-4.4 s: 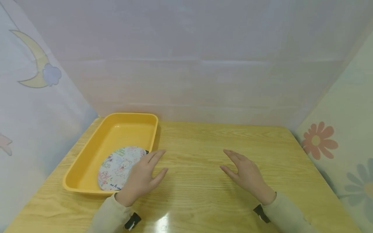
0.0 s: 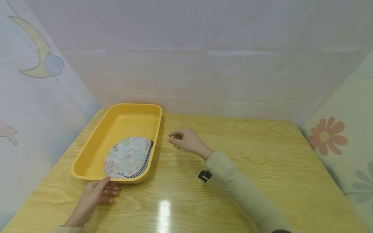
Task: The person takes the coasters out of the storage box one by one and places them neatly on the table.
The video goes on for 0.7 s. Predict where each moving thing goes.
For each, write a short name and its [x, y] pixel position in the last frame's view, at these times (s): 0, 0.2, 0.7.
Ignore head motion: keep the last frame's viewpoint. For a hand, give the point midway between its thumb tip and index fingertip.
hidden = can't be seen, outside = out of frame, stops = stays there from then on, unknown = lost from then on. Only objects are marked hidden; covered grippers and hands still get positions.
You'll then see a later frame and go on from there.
right hand: [171, 138] [169, 137] [163, 133]

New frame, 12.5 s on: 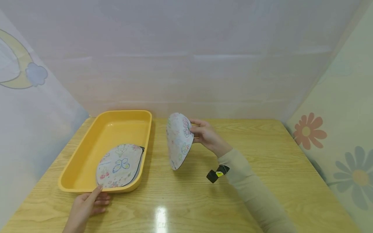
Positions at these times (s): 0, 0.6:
round floral-patterned coaster: [179, 140] [188, 139]
right hand: [190, 125] [200, 125]

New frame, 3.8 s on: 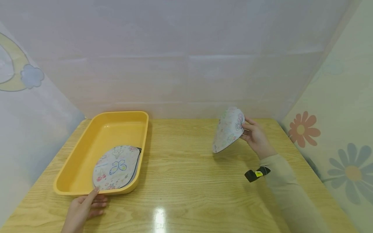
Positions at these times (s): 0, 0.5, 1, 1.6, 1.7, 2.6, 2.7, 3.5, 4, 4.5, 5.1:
round floral-patterned coaster: [229, 129] [237, 129] [248, 130] [256, 133] [258, 133] [263, 139] [262, 140] [263, 145] stops
right hand: [244, 119] [254, 118] [266, 122] [277, 124] [277, 122] [288, 130] [288, 130] [286, 135] [293, 137] [282, 140] [272, 133]

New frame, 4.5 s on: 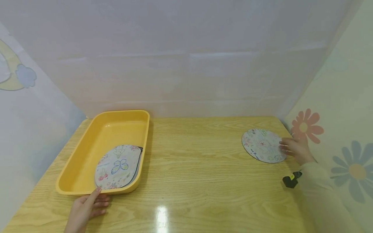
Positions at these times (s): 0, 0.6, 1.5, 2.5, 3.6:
right hand: [285, 139] [274, 132] [261, 127] [240, 119] [223, 118]

